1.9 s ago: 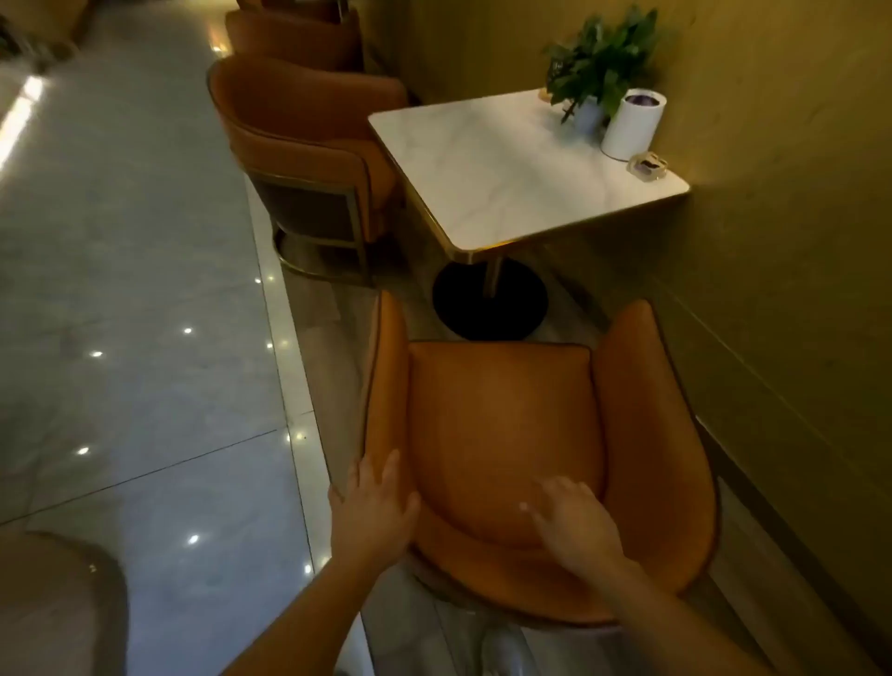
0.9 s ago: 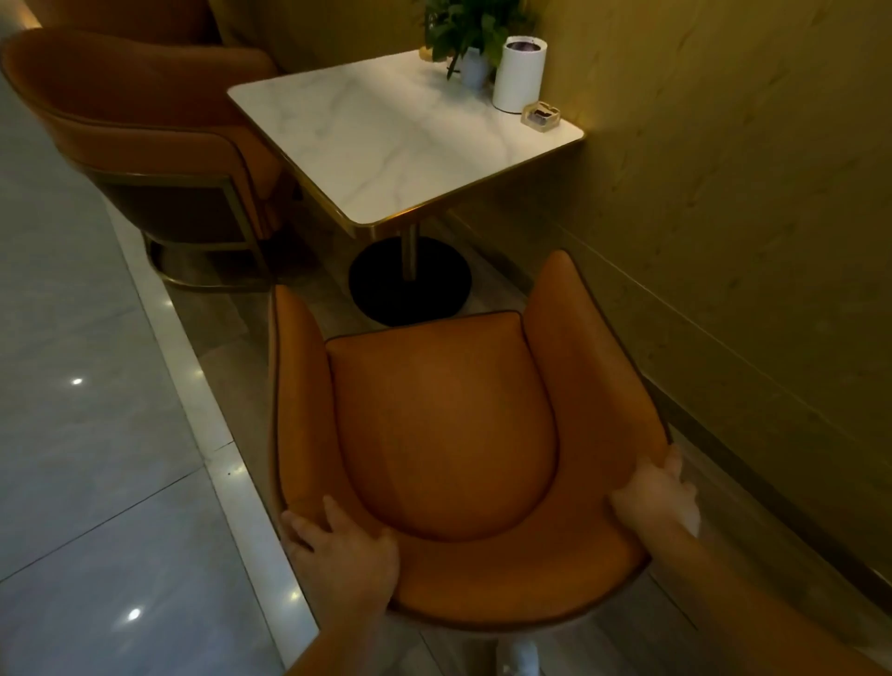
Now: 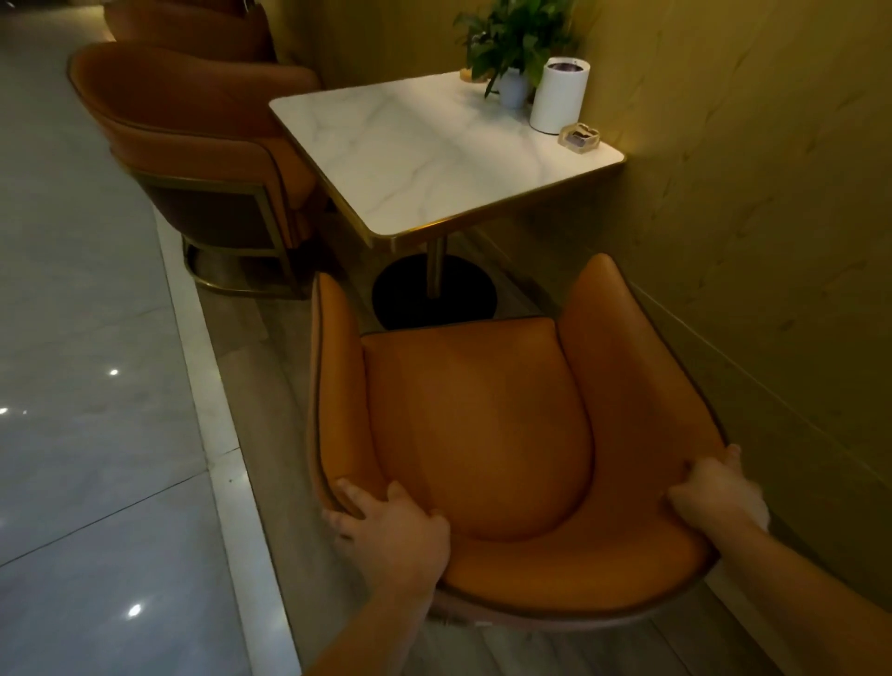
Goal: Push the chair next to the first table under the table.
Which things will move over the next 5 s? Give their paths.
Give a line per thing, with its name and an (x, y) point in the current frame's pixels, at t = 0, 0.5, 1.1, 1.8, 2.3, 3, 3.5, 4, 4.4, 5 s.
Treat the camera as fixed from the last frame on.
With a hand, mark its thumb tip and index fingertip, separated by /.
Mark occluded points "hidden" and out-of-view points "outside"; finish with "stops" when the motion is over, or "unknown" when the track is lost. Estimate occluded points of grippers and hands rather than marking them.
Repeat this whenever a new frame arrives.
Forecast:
orange leather armchair: (495, 446) (528, 423) (538, 409) (543, 372) (545, 363) (544, 355) (547, 356) (542, 346) stops
left hand: (436, 502)/(407, 494) (495, 456)/(471, 457) (542, 433)/(514, 434) (572, 386)/(540, 388) (590, 365)/(560, 366) (595, 352)/(563, 356) (590, 355)/(551, 352) (576, 348)/(518, 329) (402, 349)/(353, 309) (202, 253)/(165, 220)
right hand: (672, 494)/(682, 483) (704, 439)/(715, 439) (713, 397)/(726, 397) (704, 342)/(710, 338) (708, 328)/(714, 322) (704, 313)/(710, 311) (681, 318)/(680, 309) (647, 312)/(638, 288) (523, 304)/(523, 275) (320, 221)/(333, 220)

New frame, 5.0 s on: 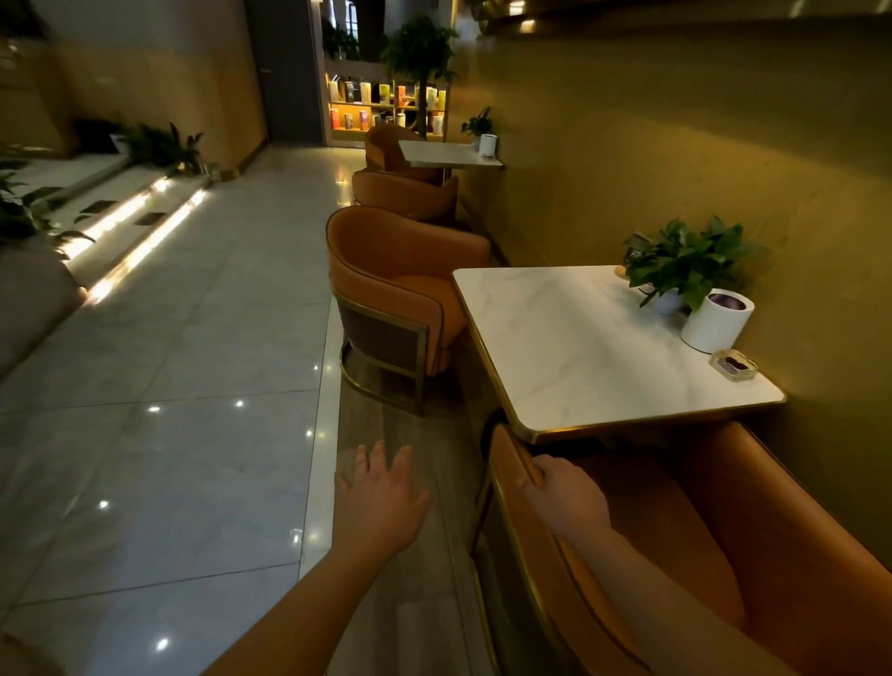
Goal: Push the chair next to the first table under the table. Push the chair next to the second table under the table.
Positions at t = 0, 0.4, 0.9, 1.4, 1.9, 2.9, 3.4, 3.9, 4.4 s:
orange leather armchair: (401, 293) (401, 293) (401, 293) (401, 293) (401, 293) (394, 268) (406, 259) (421, 249) (443, 241)
left hand: (424, 476)/(404, 436) (382, 367)/(362, 344) (330, 305)/(318, 288) (309, 241)/(306, 230) (329, 218)/(328, 212) (347, 236)/(351, 232) (365, 227)/(367, 227) (391, 218)/(394, 219) (418, 213)/(423, 213)
right hand: (516, 469)/(522, 463) (448, 366)/(458, 358) (391, 303)/(400, 302) (358, 256)/(362, 260) (358, 236)/(367, 238) (350, 246)/(342, 254) (364, 239)/(355, 249) (385, 229)/(377, 235) (409, 222)/(404, 228)

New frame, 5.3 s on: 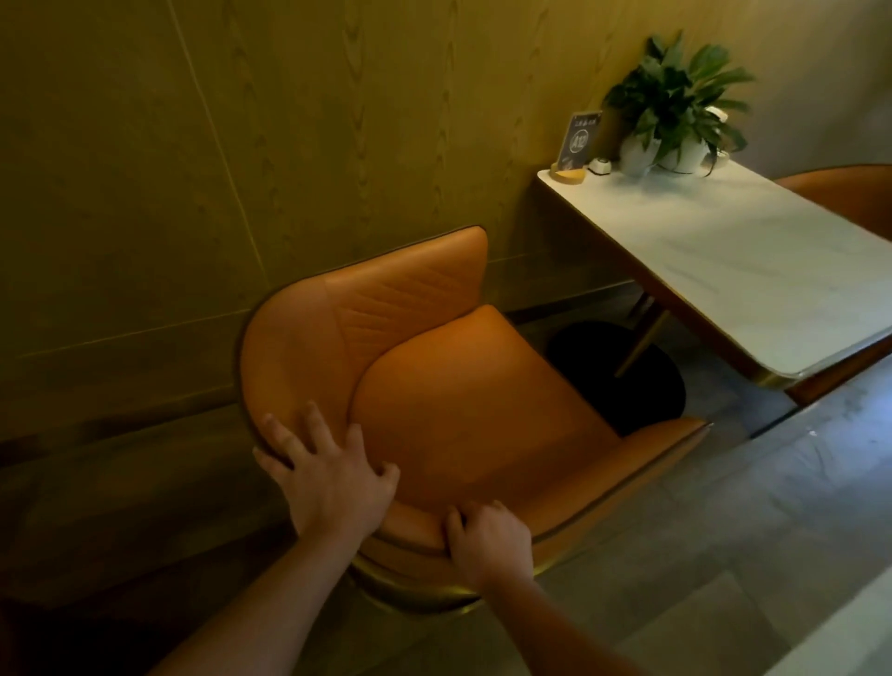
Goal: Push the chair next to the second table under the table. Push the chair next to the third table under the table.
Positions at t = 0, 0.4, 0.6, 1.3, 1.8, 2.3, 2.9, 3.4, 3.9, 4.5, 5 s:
orange leather armchair: (446, 411) (451, 373) (457, 354) (474, 308) (479, 309) (468, 318) (468, 318) (468, 318) hidden hidden hidden
left hand: (393, 463)/(354, 432) (397, 397)/(362, 367) (403, 373)/(371, 350) (415, 333)/(390, 317) (397, 325)/(377, 293) (263, 306)/(233, 252) (12, 347)/outside outside unknown
right hand: (448, 503)/(454, 531) (443, 437)/(453, 464) (444, 410)/(456, 437) (455, 367)/(460, 386) (456, 361)/(457, 370) (365, 298)/(376, 285) (155, 296)/(185, 297) outside outside outside outside

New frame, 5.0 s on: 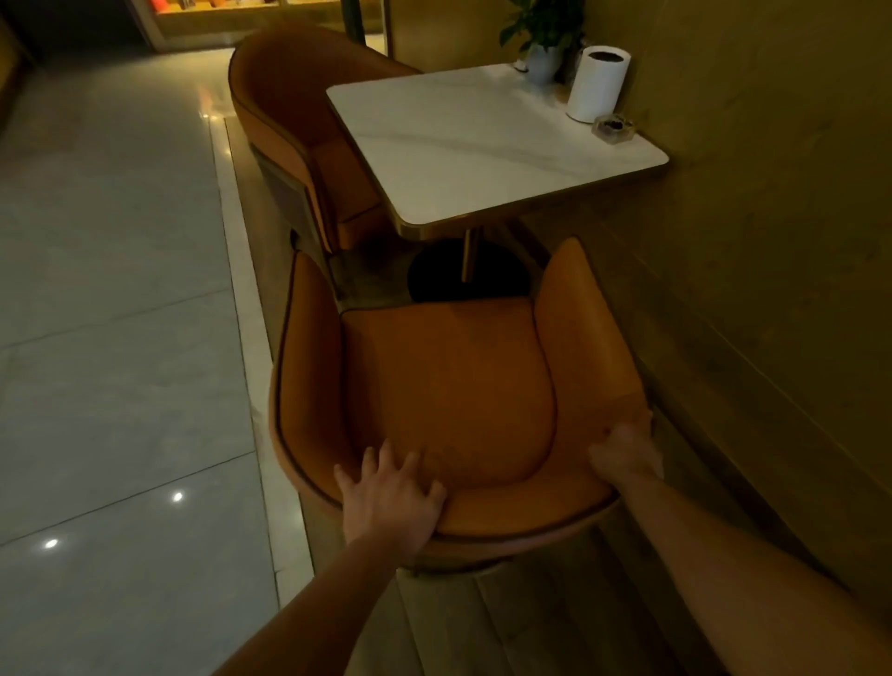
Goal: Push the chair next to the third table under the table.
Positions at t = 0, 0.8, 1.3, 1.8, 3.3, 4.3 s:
orange leather armchair: (453, 404) (589, 393) (650, 362) (656, 312) (714, 213) (530, 324)
left hand: (442, 471)/(422, 436) (567, 461)/(539, 435) (570, 447)/(541, 419) (615, 389)/(584, 372) (660, 325)/(634, 334) (598, 294)/(561, 250)
right hand: (595, 446)/(610, 429) (686, 435)/(690, 430) (672, 446)/(659, 444) (695, 385)/(681, 385) (722, 301)/(705, 300) (650, 256)/(640, 234)

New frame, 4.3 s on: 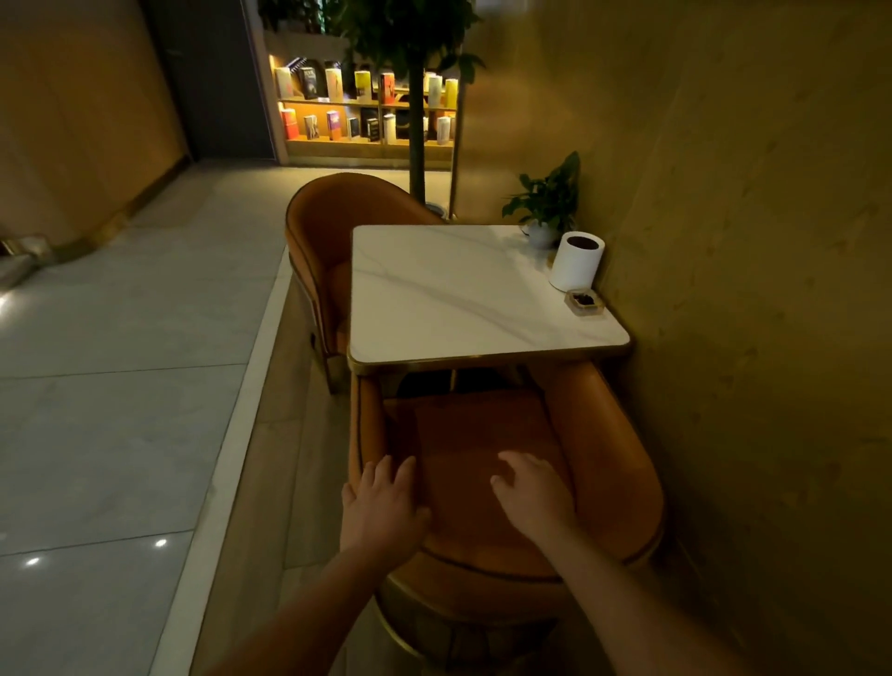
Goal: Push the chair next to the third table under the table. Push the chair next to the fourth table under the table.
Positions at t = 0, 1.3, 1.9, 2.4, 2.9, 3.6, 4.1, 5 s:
orange leather armchair: (334, 258) (334, 258) (334, 258) (334, 258) (334, 258) (334, 258) (351, 236) (366, 230)
left hand: (421, 497)/(406, 444) (231, 271)/(226, 249) (201, 212)/(202, 199) (219, 186)/(223, 176) (269, 174)/(275, 167) (303, 190)/(316, 193) (310, 204)/(319, 203) (339, 199)/(347, 199)
right hand: (489, 467)/(497, 441) (279, 260)/(292, 252) (248, 216)/(261, 214) (252, 193)/(265, 190) (291, 187)/(303, 187) (298, 209)/(305, 216) (301, 219)/(299, 229) (328, 213)/(329, 224)

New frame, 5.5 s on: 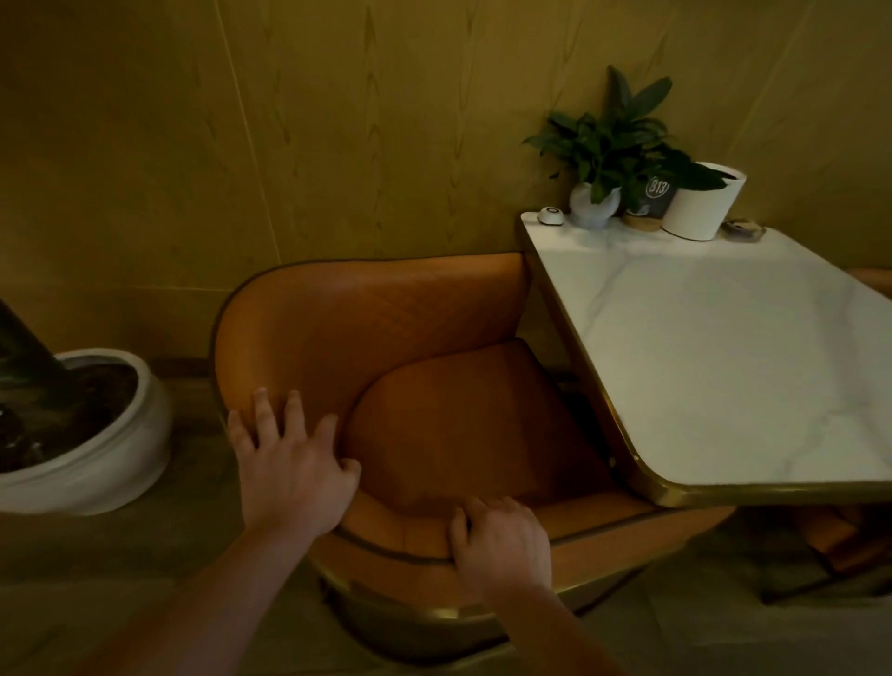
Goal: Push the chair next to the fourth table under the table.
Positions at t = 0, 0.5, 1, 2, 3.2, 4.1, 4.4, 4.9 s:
orange leather armchair: (432, 432) (421, 405) (426, 378) (412, 349) (406, 312) (398, 312) (391, 305) (386, 304)
left hand: (357, 454)/(333, 420) (351, 409)/(334, 384) (348, 413)/(330, 401) (324, 313)/(326, 305) (341, 274)/(359, 270) (319, 282)/(323, 291) (316, 272)/(328, 282) (317, 271)/(326, 284)
right hand: (457, 507)/(459, 524) (440, 454)/(443, 468) (434, 467)/(445, 477) (429, 361)/(430, 369) (424, 353)/(445, 363) (312, 351)/(308, 373) (304, 343)/(307, 373) (292, 339)/(295, 349)

